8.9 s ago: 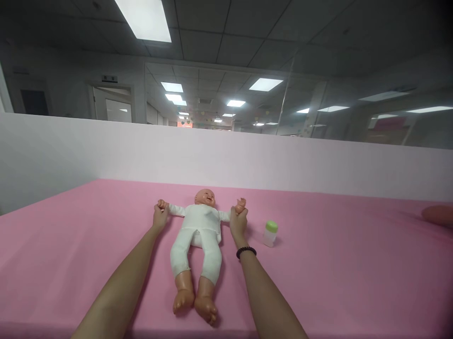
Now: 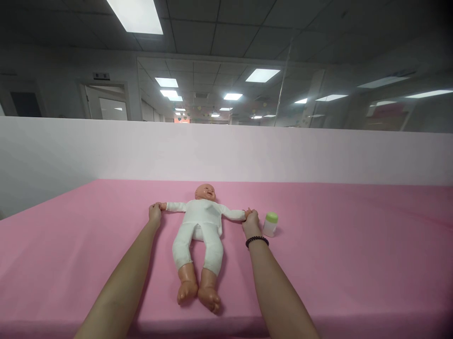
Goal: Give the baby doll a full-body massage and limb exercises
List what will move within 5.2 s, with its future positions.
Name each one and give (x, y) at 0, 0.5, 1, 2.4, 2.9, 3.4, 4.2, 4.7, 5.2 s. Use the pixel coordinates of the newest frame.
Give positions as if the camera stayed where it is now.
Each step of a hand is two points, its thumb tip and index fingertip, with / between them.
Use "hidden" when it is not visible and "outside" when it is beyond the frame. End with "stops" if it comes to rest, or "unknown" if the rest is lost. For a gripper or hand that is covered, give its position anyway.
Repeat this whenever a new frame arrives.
right hand: (252, 203)/(249, 204) (251, 202)/(248, 203) (253, 201)/(250, 203) (230, 201)/(231, 195) (229, 203)/(227, 203) (240, 196)/(239, 197) (236, 217)/(230, 204) (236, 225)/(230, 222) (233, 222)/(228, 212)

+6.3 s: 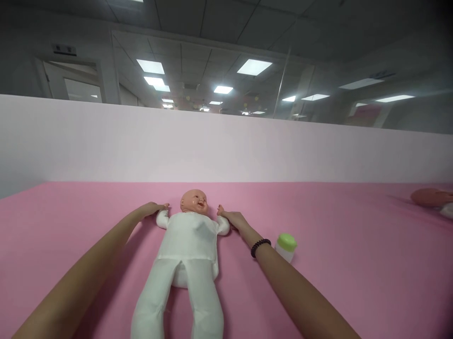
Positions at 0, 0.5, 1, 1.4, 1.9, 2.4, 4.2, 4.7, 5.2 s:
baby doll in white outfit: (184, 259) (187, 262) (187, 262) (187, 262) (189, 261) (189, 262) (187, 257) (187, 245) (185, 243)
left hand: (166, 202)/(160, 206) (146, 221)/(142, 214) (152, 251)/(154, 257) (152, 251)/(151, 259) (174, 202)/(169, 204) (171, 201)/(165, 203) (150, 198)/(143, 198) (130, 227)/(127, 224) (127, 230)/(124, 222)
right hand: (220, 212)/(226, 221) (236, 242)/(234, 229) (238, 264)/(225, 261) (237, 264)/(222, 255) (216, 203)/(220, 215) (215, 201)/(216, 205) (236, 201)/(235, 206) unknown

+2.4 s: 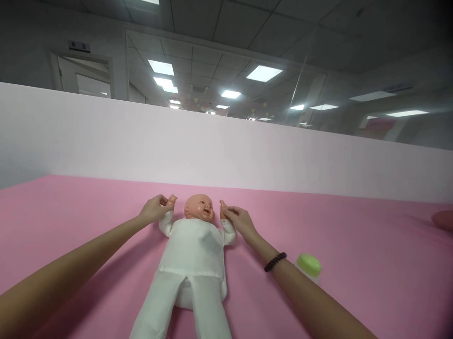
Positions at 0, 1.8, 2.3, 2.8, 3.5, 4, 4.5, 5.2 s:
baby doll in white outfit: (190, 274) (187, 268) (188, 254) (187, 252) (188, 253) (187, 257) (186, 264) (196, 276)
left hand: (174, 205)/(168, 207) (152, 200)/(144, 199) (129, 230)/(125, 226) (125, 232)/(123, 223) (124, 230)/(122, 222) outside outside (164, 291)/(172, 277)
right hand: (222, 209)/(221, 212) (243, 210)/(242, 215) unknown

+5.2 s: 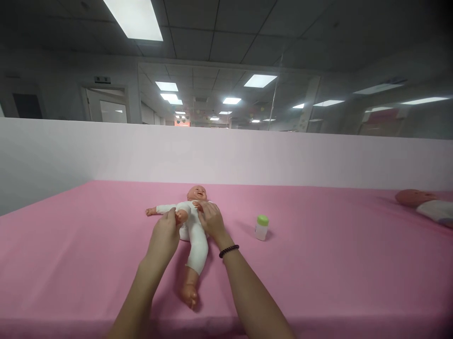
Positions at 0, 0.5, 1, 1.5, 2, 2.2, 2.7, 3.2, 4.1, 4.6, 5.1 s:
left hand: (177, 222)/(180, 219) (177, 228)/(178, 218) (149, 275)/(146, 259) (174, 220)/(169, 208) (182, 217)/(181, 211) (168, 233)/(165, 224) (153, 278)/(150, 267) (178, 219)/(176, 222) (159, 279)/(158, 267) (182, 227)/(182, 231) (161, 256)/(157, 249)
right hand: (199, 210)/(196, 204) (203, 207)/(201, 200) (244, 212)/(244, 213) (218, 198)/(220, 194) (201, 208)/(201, 202) (217, 199)/(219, 195) (243, 213)/(244, 211) (202, 208)/(200, 202) (236, 200)/(239, 199) (200, 211)/(196, 205) (231, 198)/(232, 196)

